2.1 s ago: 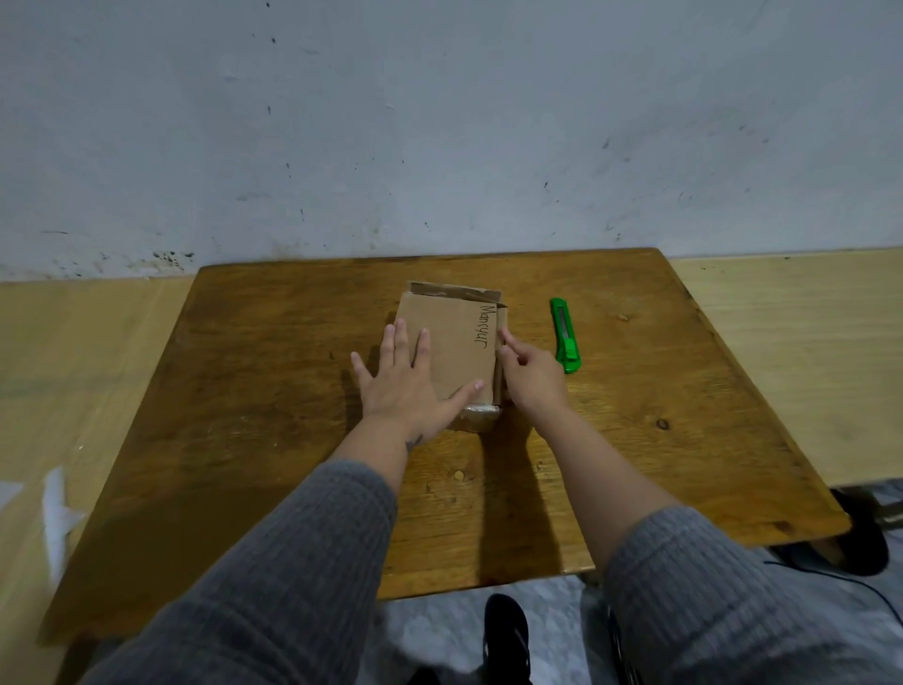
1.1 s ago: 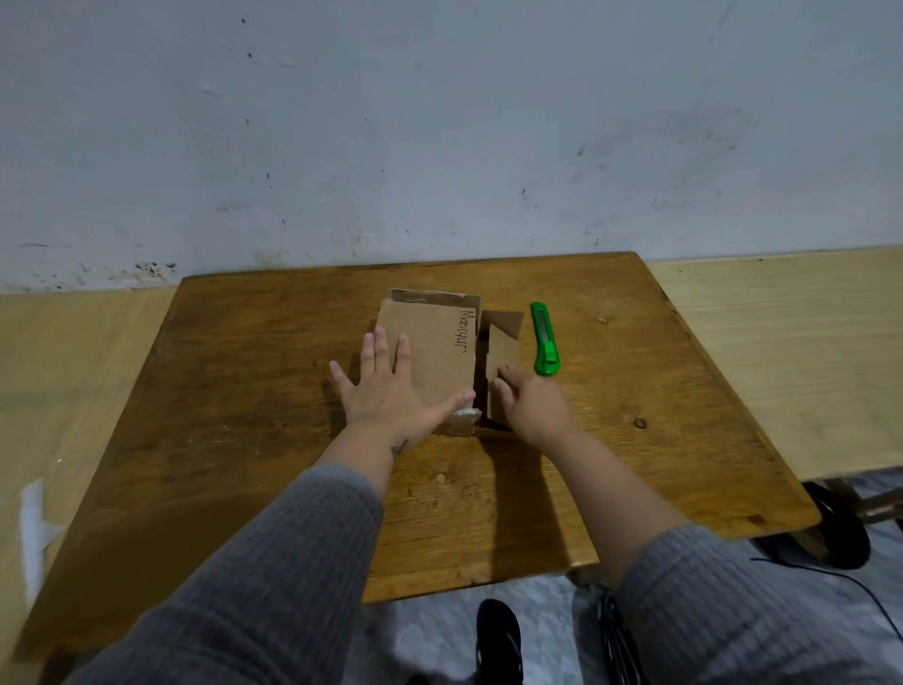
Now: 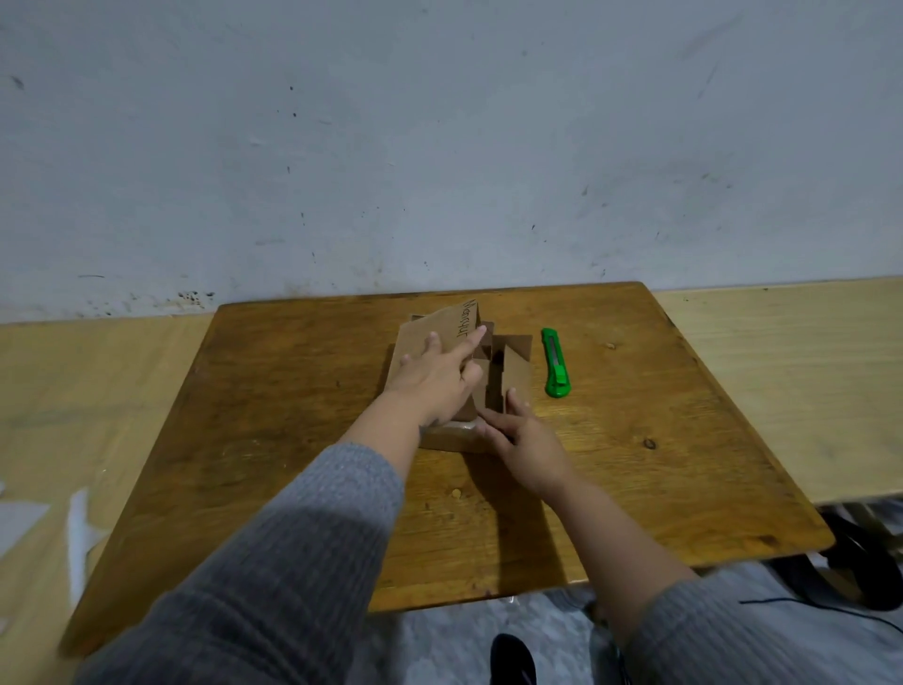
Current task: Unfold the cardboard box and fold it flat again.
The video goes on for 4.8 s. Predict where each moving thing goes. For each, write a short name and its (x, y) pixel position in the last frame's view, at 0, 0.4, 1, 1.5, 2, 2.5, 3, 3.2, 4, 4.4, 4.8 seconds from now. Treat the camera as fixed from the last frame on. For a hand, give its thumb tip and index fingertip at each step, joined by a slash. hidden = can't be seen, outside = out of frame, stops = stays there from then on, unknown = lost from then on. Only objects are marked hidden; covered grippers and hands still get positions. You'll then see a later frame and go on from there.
brown cardboard box: (460, 379) (453, 375) (419, 370) (389, 371) (391, 371) (386, 397) (378, 404) (377, 407) (398, 431) (420, 428) (427, 430)
left hand: (466, 361)/(478, 322) (458, 337)/(444, 292) (362, 329)/(346, 287) (320, 389)/(295, 348) (379, 407)/(392, 368) (358, 412)/(336, 398) (382, 435)/(365, 414) (396, 443)/(364, 415) (432, 534)/(382, 434) (455, 547)/(417, 435) (457, 536)/(420, 439)
right hand: (477, 425)/(475, 404) (474, 422)/(463, 390) (445, 402)/(457, 408) (433, 396)/(439, 395) (413, 404)/(424, 390) (428, 451)/(437, 409) (422, 448)/(430, 447) (430, 445)/(453, 476) (450, 535)/(485, 437) (470, 525)/(510, 422) (479, 520)/(510, 427)

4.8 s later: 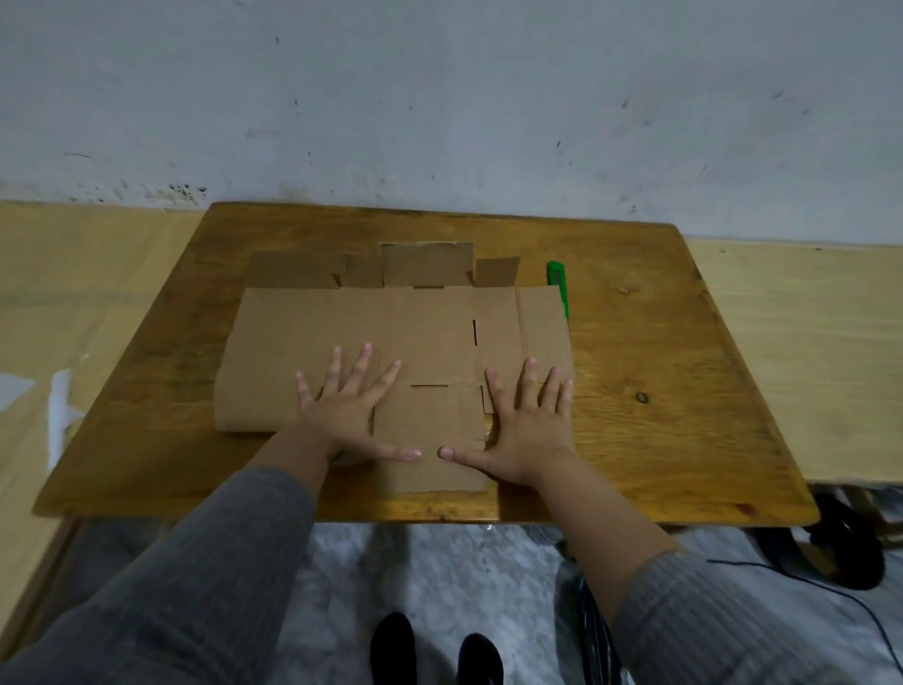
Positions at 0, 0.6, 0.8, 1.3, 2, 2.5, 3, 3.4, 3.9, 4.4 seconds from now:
brown cardboard box: (404, 353) (396, 347) (392, 343) (389, 327) (398, 312) (399, 308) (405, 299) (404, 296) (404, 298) (411, 305)
left hand: (419, 460)/(399, 362) (341, 438)/(362, 376) (381, 434)/(350, 371) (381, 402)/(353, 385) (392, 382)/(379, 331) (411, 357)/(381, 325) (435, 329)/(400, 285) (438, 334)/(399, 288) (436, 329)/(396, 284) (441, 337)/(405, 293)
right hand: (443, 448)/(494, 362) (513, 425)/(494, 386) (485, 423)/(487, 376) (481, 399)/(481, 342) (454, 372)/(451, 330) (450, 347)/(442, 330) (470, 353)/(446, 311) (485, 255)/(495, 212) (480, 261)/(474, 252) (488, 261)/(486, 261)

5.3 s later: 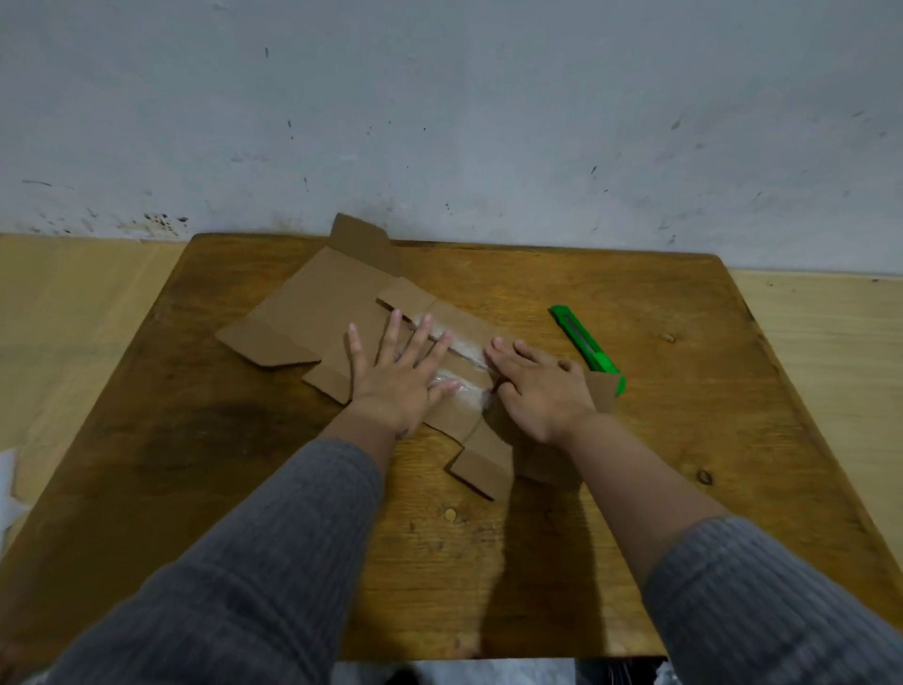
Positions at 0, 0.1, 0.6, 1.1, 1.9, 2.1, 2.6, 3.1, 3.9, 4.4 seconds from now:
brown cardboard box: (420, 359) (418, 353) (384, 396) (371, 438) (371, 437) (362, 406) (353, 398) (359, 396) (374, 372) (375, 368)
left hand: (458, 375)/(447, 327) (449, 366)/(447, 323) (391, 403)/(415, 363) (347, 462)/(405, 403) (386, 451)/(400, 403) (385, 448)/(398, 401) (322, 380)/(337, 372) (328, 518)/(196, 467) (319, 468)/(293, 404) (361, 462)/(328, 403)
right hand: (500, 376)/(486, 344) (505, 368)/(482, 346) (489, 413)/(442, 381) (466, 512)/(422, 470) (475, 578)/(417, 490) (452, 546)/(424, 486) (442, 451)/(441, 446) (441, 449)/(442, 454) (434, 420)/(447, 437) (427, 414)/(417, 374)

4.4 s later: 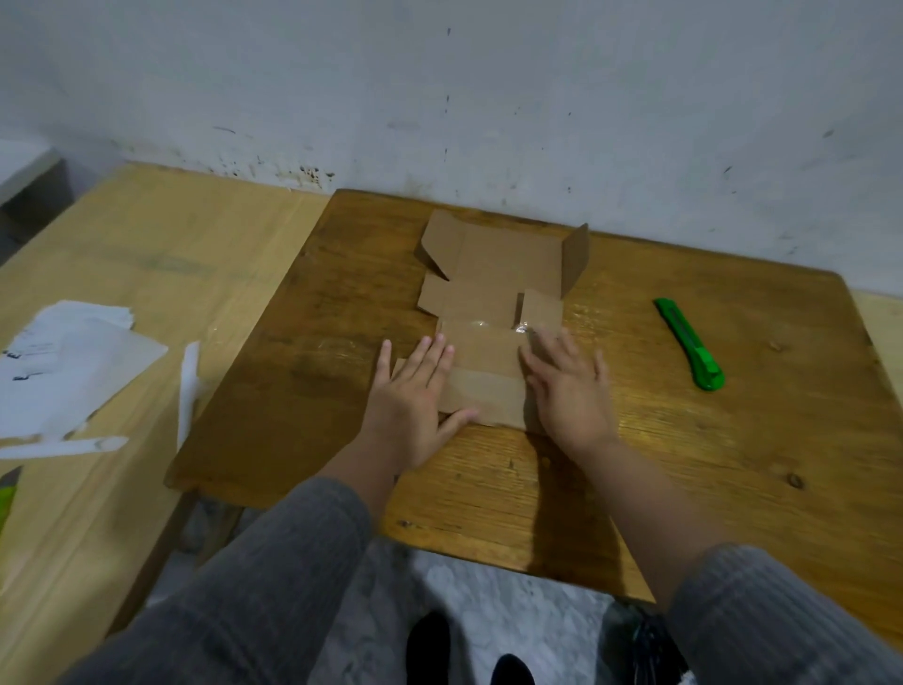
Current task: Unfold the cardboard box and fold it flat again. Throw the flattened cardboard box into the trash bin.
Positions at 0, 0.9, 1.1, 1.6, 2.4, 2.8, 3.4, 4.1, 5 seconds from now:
brown cardboard box: (494, 325) (492, 337) (490, 339) (493, 339) (503, 327) (500, 359) (495, 350) (513, 346) outside
left hand: (475, 402)/(445, 350) (499, 410)/(477, 346) (499, 410)/(475, 345) (523, 392)/(477, 328) (521, 391)/(480, 330) (523, 394)/(497, 317) (507, 379)/(506, 332) (459, 344)/(425, 303) outside
right hand: (534, 373)/(528, 337) (513, 338)/(509, 319) (551, 326)/(557, 312) (584, 303)/(589, 318) (592, 303)/(599, 283) (615, 346)/(588, 326) (597, 335)/(574, 323) (545, 343)/(561, 296) outside

